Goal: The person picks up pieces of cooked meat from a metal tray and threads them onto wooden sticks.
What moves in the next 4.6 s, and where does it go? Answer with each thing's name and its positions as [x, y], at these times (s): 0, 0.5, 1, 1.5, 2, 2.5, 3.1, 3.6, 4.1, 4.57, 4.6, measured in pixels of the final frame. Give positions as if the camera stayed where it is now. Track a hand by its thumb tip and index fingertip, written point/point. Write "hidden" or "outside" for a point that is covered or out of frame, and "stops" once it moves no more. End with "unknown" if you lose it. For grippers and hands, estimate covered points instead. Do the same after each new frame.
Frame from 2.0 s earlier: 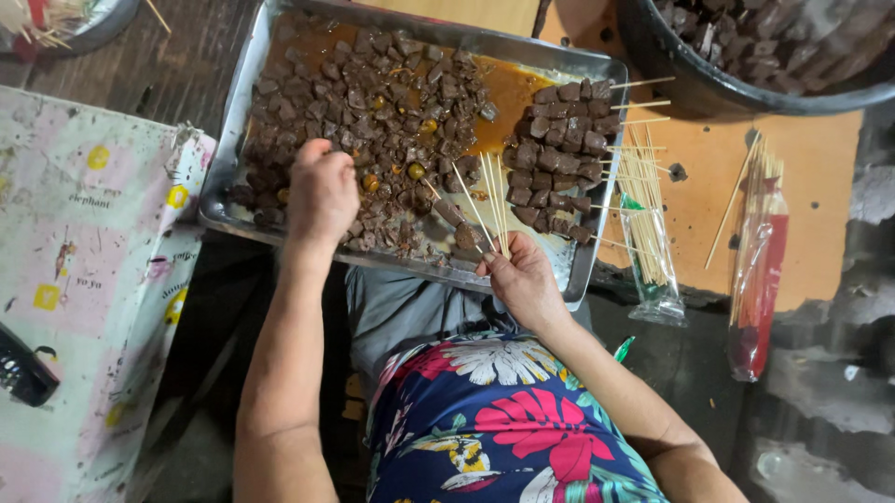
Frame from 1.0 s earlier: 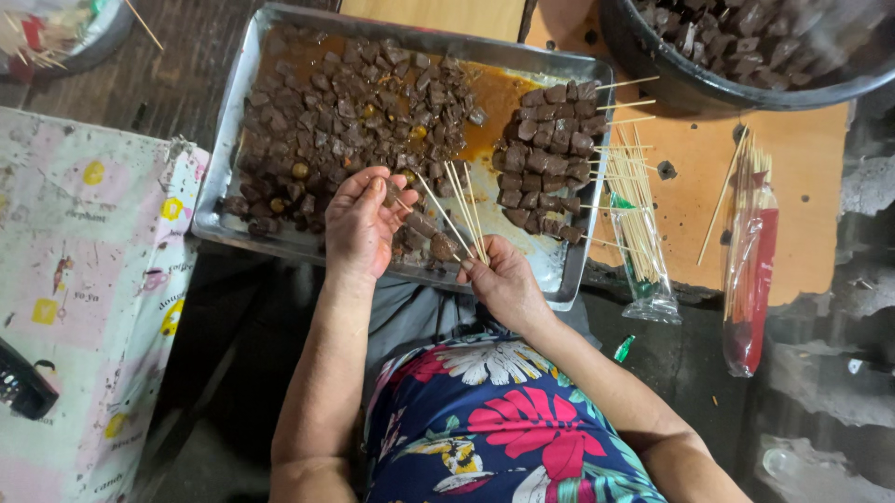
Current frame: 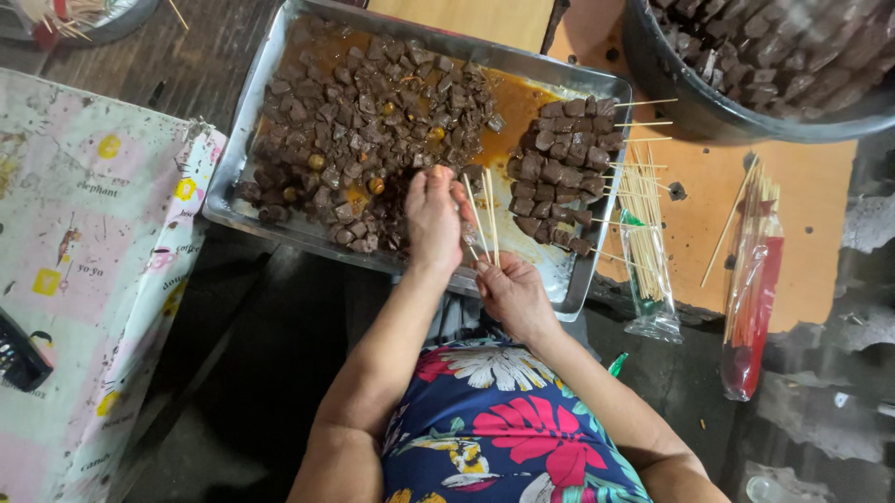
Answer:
wooden meat skewer: [467, 245] [478, 251] [475, 222] [461, 229] [463, 226] [461, 237] [450, 231] [450, 239] [460, 216] [574, 217] [572, 216]
bunch of bare wooden sticks: [487, 219] [494, 213] [510, 214] [499, 220] [500, 214] [494, 221] [487, 222] [479, 222] [501, 213] [584, 203] [582, 201]
brown meat piece: hidden hidden [470, 215] [458, 225] [459, 222] [454, 230] [445, 228] [445, 233] [459, 217] hidden hidden
brown meat piece: hidden hidden hidden hidden [300, 181] [402, 184] [410, 178] [424, 197] [434, 179] hidden hidden
left hand: [436, 169]/[452, 174] [454, 175]/[469, 185] [285, 221]/[285, 208] [298, 206]/[288, 201] [310, 183]/[297, 171] [391, 180]/[391, 169] [398, 174]/[401, 164] [410, 186]/[413, 173] [382, 198]/[380, 184] [404, 214]/[391, 197] [405, 213]/[391, 197]
right hand: [482, 264]/[477, 269] [484, 255]/[482, 267] [502, 256]/[498, 267] [492, 264]/[492, 280] [494, 263]/[489, 274] [489, 269]/[484, 278] [483, 267]/[477, 275] [476, 269]/[470, 276] [494, 259]/[487, 269] [612, 241]/[618, 246] [617, 237]/[622, 241]

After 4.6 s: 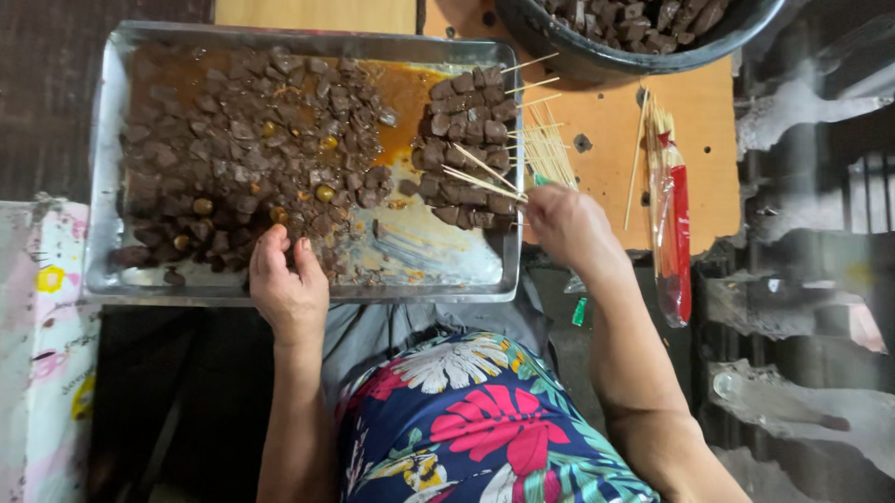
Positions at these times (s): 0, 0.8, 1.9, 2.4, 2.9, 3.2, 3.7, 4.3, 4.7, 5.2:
wooden meat skewer: hidden hidden [367, 247] [369, 247] [367, 241] [376, 255] [364, 248] [373, 236] stops
bunch of bare wooden sticks: [484, 177] [495, 176] [392, 237] [390, 230] [396, 223] [402, 213] [394, 213] [412, 212] stops
brown meat piece: hidden [377, 178] [307, 205] [313, 214] [375, 242] [361, 238] [354, 233] [372, 235] stops
left hand: [304, 241]/[282, 229] [365, 209]/[375, 192] [294, 207]/[296, 197] [300, 212]/[300, 202] [359, 241]/[364, 235] [347, 235]/[351, 226] [337, 230]/[340, 221] [228, 241]/[212, 224] [246, 214]/[245, 183] [217, 176]/[202, 167]
right hand: [526, 205]/[533, 208] [517, 222]/[512, 219] [411, 280]/[404, 271] [406, 279]/[399, 273] [405, 273]/[396, 273] [412, 264]/[390, 273] [402, 262]/[386, 267] [415, 264]/[403, 269] stops

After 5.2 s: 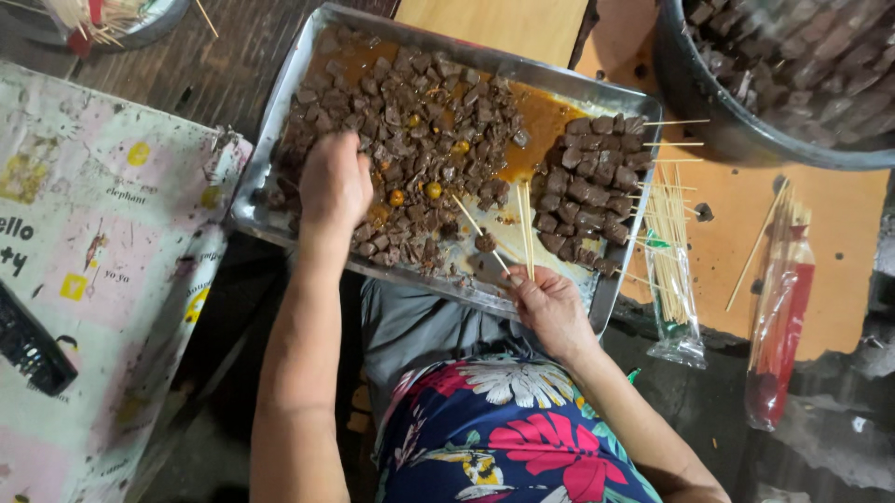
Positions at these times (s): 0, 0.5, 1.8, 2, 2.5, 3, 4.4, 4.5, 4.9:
wooden meat skewer: [484, 240] [491, 239] [481, 236] [478, 232] [473, 232] [472, 231] [503, 231] [502, 224] [480, 221]
bunch of bare wooden sticks: [527, 232] [531, 230] [516, 222] [518, 221] [513, 223] [509, 222] [541, 222] [542, 218] [524, 212]
brown meat piece: [484, 242] [489, 240] [481, 235] [478, 232] [474, 234] [481, 253] [512, 248] [511, 244] [492, 239]
brown meat piece: hidden hidden [375, 155] [418, 166] [440, 175] [475, 231] [500, 230] [500, 223] [478, 221]
brown meat piece: hidden hidden hidden hidden hidden hidden [380, 122] [392, 115] [438, 143]
left hand: [364, 154]/[355, 144] [359, 132]/[363, 119] [387, 162]/[386, 145] [414, 165]/[416, 153] [433, 173]/[438, 163] [480, 227]/[482, 219] [381, 128]/[375, 114] [394, 121]/[392, 115] [427, 144]/[439, 134]
right hand: [516, 278]/[503, 281] [523, 274]/[511, 275] [513, 272]/[501, 272] [512, 270]/[498, 269] [507, 271]/[494, 272] [498, 270]/[487, 273] [529, 266]/[518, 269] [528, 263]/[516, 264] [513, 262]/[502, 260]

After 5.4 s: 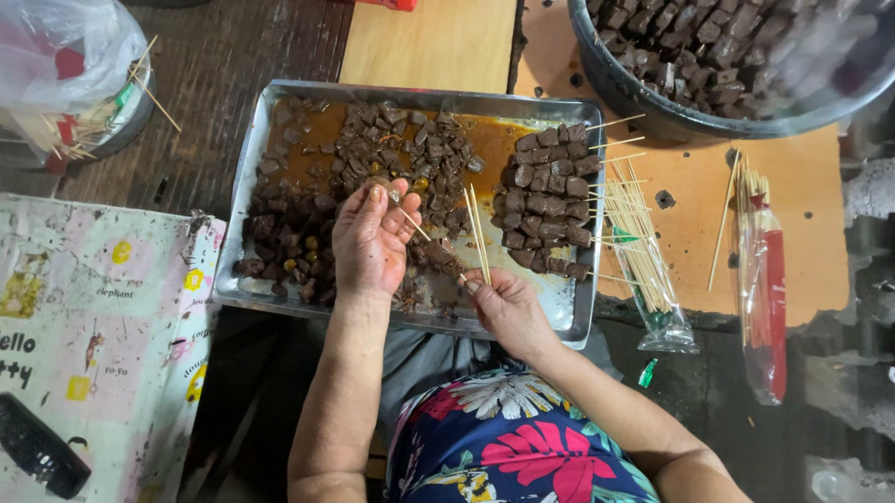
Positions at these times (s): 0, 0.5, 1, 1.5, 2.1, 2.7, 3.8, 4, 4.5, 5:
wooden meat skewer: [434, 247] [427, 247] [495, 238] [500, 234] [462, 234] [451, 240] [455, 248] [473, 244] [564, 169] [555, 161]
bunch of bare wooden sticks: [478, 235] [464, 231] [542, 233] [549, 234] [508, 231] [496, 233] [494, 236] [516, 237] [575, 155] [728, 240]
brown meat piece: [450, 265] [436, 264] [505, 260] [513, 258] [478, 258] [466, 263] [469, 268] [495, 268] hidden hidden
brown meat piece: [435, 251] [429, 251] [497, 244] [504, 242] [467, 243] [455, 248] [457, 254] [480, 252] hidden hidden
brown meat piece: [383, 190] [418, 239] [487, 222] [492, 222] [454, 222] [442, 229] [446, 240] [464, 235] hidden hidden
brown meat piece: hidden hidden hidden [408, 129] [408, 164] [416, 189] [433, 219] [445, 215] hidden hidden
left hand: [373, 189]/[384, 185] [401, 213]/[407, 207] [375, 159]/[370, 141] [401, 138]/[403, 112] [401, 157]/[411, 151] [405, 173]/[404, 167] [413, 201]/[418, 199] [397, 224]/[393, 208] [416, 263]/[397, 242] [418, 263]/[398, 243]
right hand: [472, 284]/[462, 285] [454, 281]/[443, 285] [520, 280]/[508, 280] [527, 280]/[515, 279] [495, 277]/[485, 278] [486, 282]/[475, 283] [489, 287]/[477, 289] [516, 287]/[504, 288] [612, 179]/[616, 182] [682, 251]/[653, 274]

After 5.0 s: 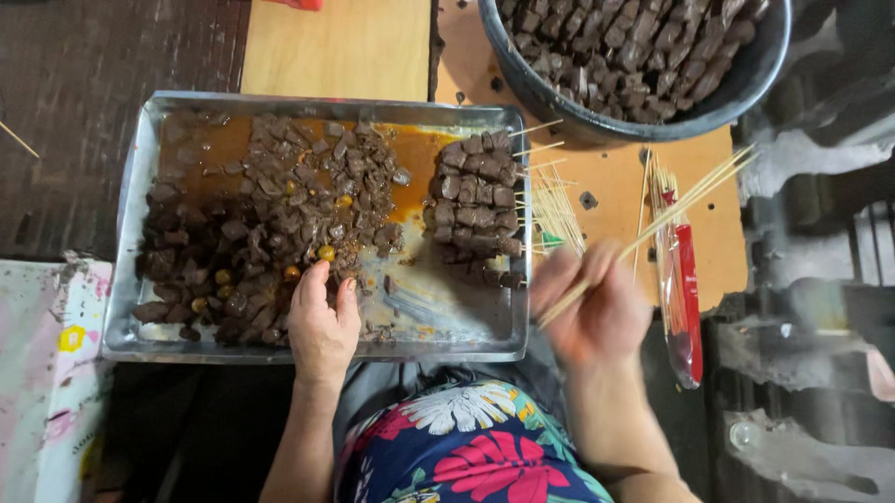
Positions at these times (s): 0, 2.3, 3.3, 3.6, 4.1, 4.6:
bunch of bare wooden sticks: [646, 233] hidden [420, 278] [350, 261] [359, 253] [359, 251]
brown meat piece: hidden [210, 275] [222, 244] [251, 244] [265, 240] [290, 240]
brown meat piece: hidden hidden hidden hidden [234, 248] [257, 253]
left hand: [349, 280]/[325, 262] [219, 278]/[202, 261] [230, 244]/[221, 230] [242, 237]/[238, 226] [250, 234]/[251, 215] [285, 241]/[283, 223]
right hand: [606, 247]/[581, 272] outside [494, 308]/[484, 334] [389, 303]/[372, 298] stops

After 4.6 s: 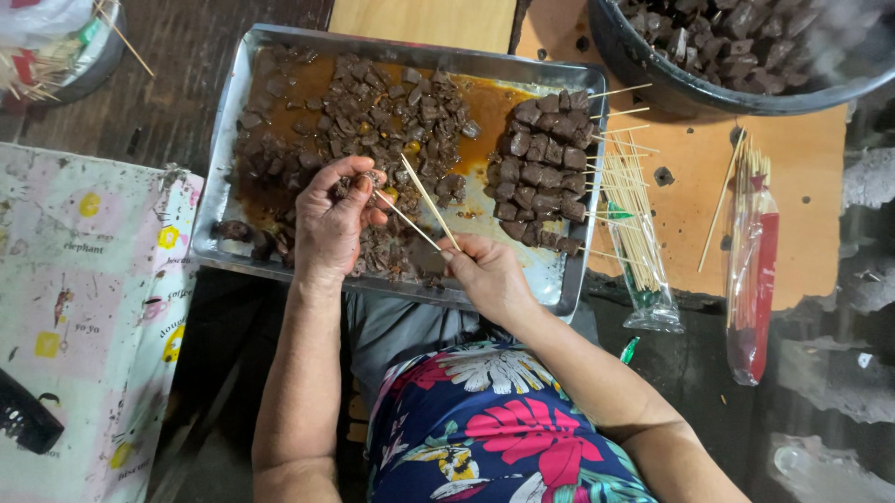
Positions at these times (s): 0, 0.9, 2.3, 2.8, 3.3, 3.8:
wooden meat skewer: [411, 224] [409, 225] [411, 244] [400, 240] [407, 227] [403, 216]
bunch of bare wooden sticks: [431, 204] [436, 206] [414, 224] [401, 211] [429, 197] [432, 194]
brown meat piece: [373, 180] [427, 236] [430, 256] [407, 241] [416, 233] [428, 247]
brown meat piece: [343, 187] [359, 193] hidden hidden [365, 196] [411, 228]
left hand: [369, 180]/[369, 163] [337, 179]/[353, 172] [371, 218]/[381, 208] [366, 217]/[378, 197] [332, 193]/[347, 174] [385, 200]/[405, 199]
right hand: [449, 256]/[439, 248] [452, 258]/[444, 259] [449, 264]/[442, 261] [430, 255]/[425, 255] [444, 250]/[435, 249] [439, 248]/[431, 252]

